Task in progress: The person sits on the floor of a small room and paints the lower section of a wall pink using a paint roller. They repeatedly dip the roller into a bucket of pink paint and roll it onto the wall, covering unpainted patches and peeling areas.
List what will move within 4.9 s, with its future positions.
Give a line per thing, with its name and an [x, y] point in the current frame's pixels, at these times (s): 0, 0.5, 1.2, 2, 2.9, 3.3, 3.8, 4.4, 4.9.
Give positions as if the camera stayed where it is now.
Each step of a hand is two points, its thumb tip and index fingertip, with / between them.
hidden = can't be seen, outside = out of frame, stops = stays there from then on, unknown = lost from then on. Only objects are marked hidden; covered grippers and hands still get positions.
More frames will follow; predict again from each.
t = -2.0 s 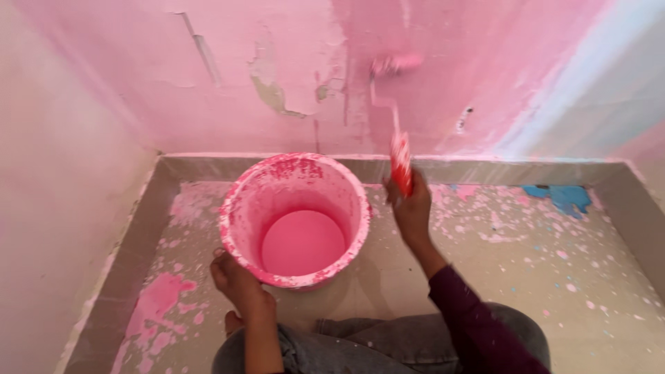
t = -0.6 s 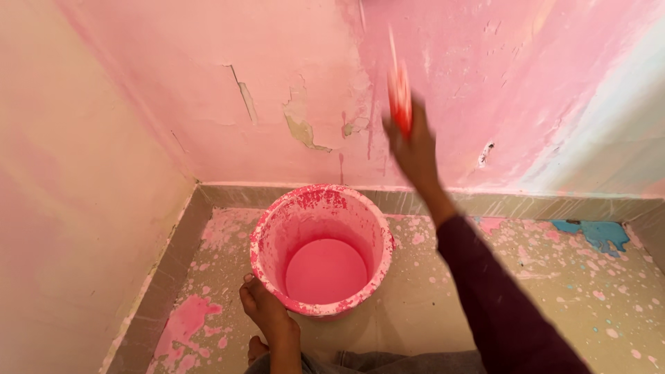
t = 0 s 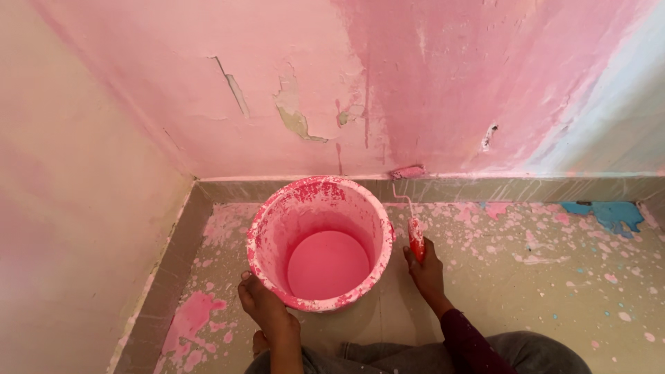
small paint roller with red handle: [412, 213] [399, 210] [378, 156] [373, 126] [385, 28] [401, 90] [357, 43] [408, 181] [403, 166]
right hand: [406, 247]/[418, 237] [396, 245]/[404, 236] [382, 197]/[395, 177] [374, 169]/[390, 150] [385, 23]/outside [396, 138]/[415, 121] [357, 82]/[379, 59] [404, 215]/[422, 201] [404, 205]/[422, 188]

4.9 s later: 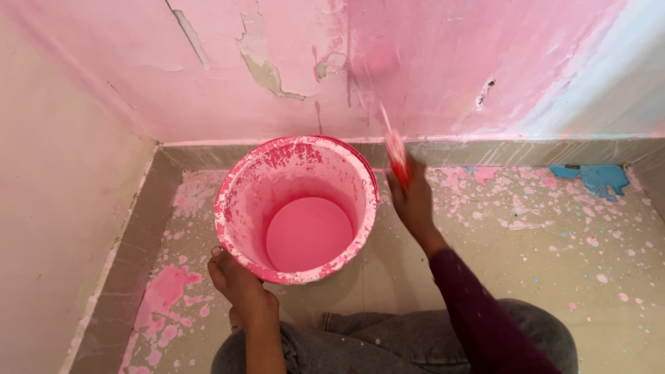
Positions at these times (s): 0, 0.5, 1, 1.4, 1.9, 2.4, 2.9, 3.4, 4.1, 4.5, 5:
small paint roller with red handle: [390, 127] [375, 122] [393, 138] [382, 118] [327, 15] [410, 141] [321, 8] [366, 52] [339, 53] [413, 159] [349, 106]
left hand: [215, 252]/[230, 248] [215, 251]/[227, 243] [199, 233]/[211, 227] [197, 236]/[210, 230] [208, 246]/[222, 239] [219, 249]/[232, 242] [217, 251]/[232, 246] stops
right hand: [389, 171]/[409, 151] [382, 169]/[400, 147] [394, 187]/[420, 167] [387, 174]/[410, 148] [344, 94]/[361, 52] [412, 185]/[428, 161] [345, 80]/[363, 34] [367, 119]/[391, 84] [352, 120]/[373, 91] [416, 199]/[429, 179] [378, 144]/[395, 116]

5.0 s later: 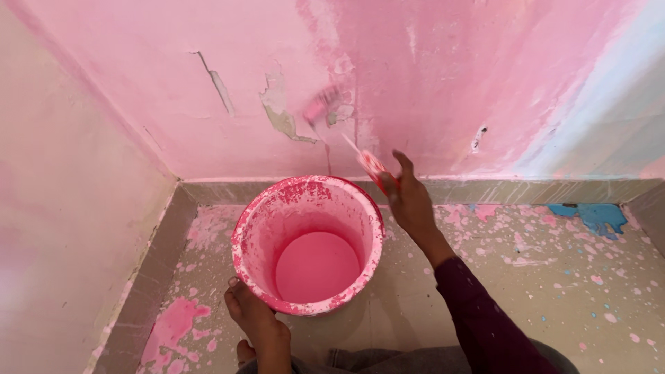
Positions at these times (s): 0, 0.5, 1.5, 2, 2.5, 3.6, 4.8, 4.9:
small paint roller with red handle: [357, 150] [387, 182] [372, 116] [402, 193] [381, 121] [395, 195] [400, 149] [406, 181]
left hand: [232, 282]/[246, 279] [232, 280]/[248, 283] [238, 241]/[232, 227] [236, 241]/[237, 230] [234, 239]/[234, 228] [237, 237]/[237, 230] stops
right hand: [384, 183]/[398, 159] [410, 208]/[414, 206] [400, 141]/[406, 140] [414, 220]/[417, 224] [380, 171]/[411, 141] [394, 225]/[408, 210] [400, 191]/[416, 171] [402, 208]/[419, 188]

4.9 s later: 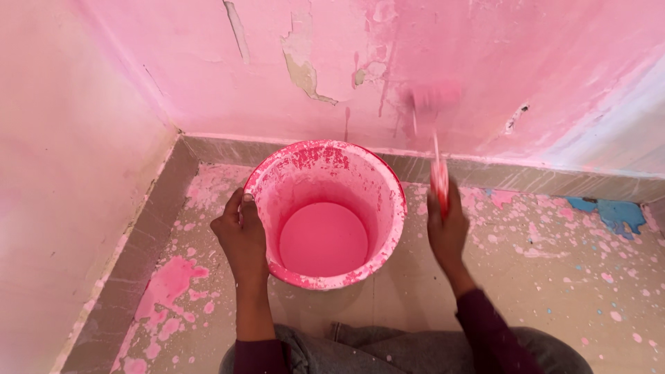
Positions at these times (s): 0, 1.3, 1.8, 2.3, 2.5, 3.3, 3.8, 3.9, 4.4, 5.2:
small paint roller with red handle: [437, 156] [431, 133] [444, 7] outside [435, 47] [431, 24] [419, 12] [421, 18] [417, 14] [428, 38]
right hand: [430, 185]/[449, 166] [421, 164]/[445, 144] [433, 67]/[463, 33] [427, 9]/outside [424, 79]/[454, 48] [415, 37]/[437, 17] [411, 50]/[439, 23] [411, 56]/[440, 27] [405, 57]/[424, 56] [423, 87]/[438, 88]

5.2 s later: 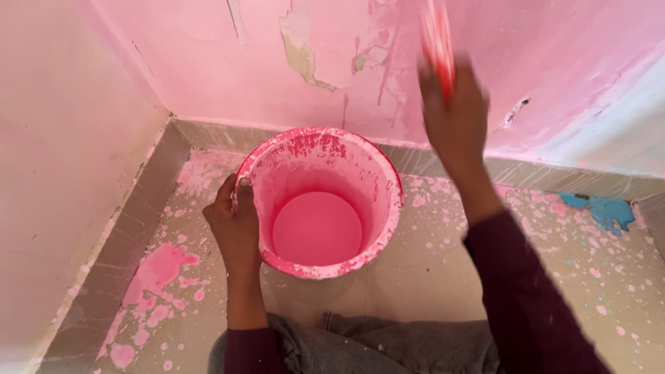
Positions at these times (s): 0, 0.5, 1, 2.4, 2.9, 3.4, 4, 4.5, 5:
small paint roller with red handle: [434, 21] [458, 137] [465, 96] [485, 41] [447, 131] [454, 123] [464, 114] [477, 69] [413, 176]
right hand: [427, 73]/[442, 74] [449, 175]/[463, 171] [466, 161]/[486, 144] [464, 127]/[476, 110] [438, 181]/[444, 171] [445, 172]/[454, 159] [452, 173]/[454, 165] [448, 147]/[444, 151] [410, 222]/[410, 226]

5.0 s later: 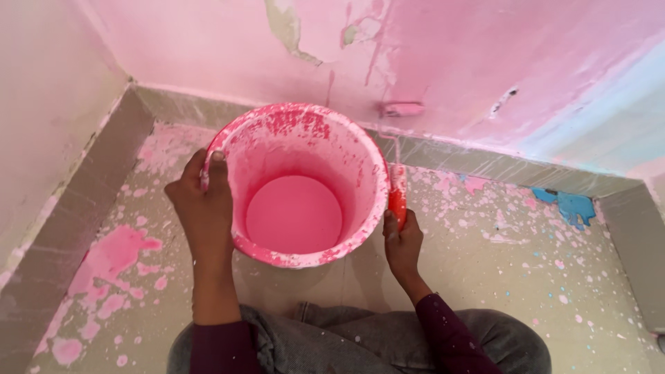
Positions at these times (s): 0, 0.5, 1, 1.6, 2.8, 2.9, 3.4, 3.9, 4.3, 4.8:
small paint roller with red handle: [398, 163] [398, 129] [385, 160] [387, 164] [417, 142] [417, 136] [410, 95] [376, 47] [455, 95] [375, 51]
right hand: [393, 210]/[392, 215] [385, 193]/[384, 189] [377, 217]/[376, 212] [381, 213]/[383, 211] [416, 188]/[423, 183] [417, 187]/[424, 183] [428, 157]/[448, 147] [416, 113]/[436, 99] [483, 141]/[505, 131] [415, 102]/[442, 76]

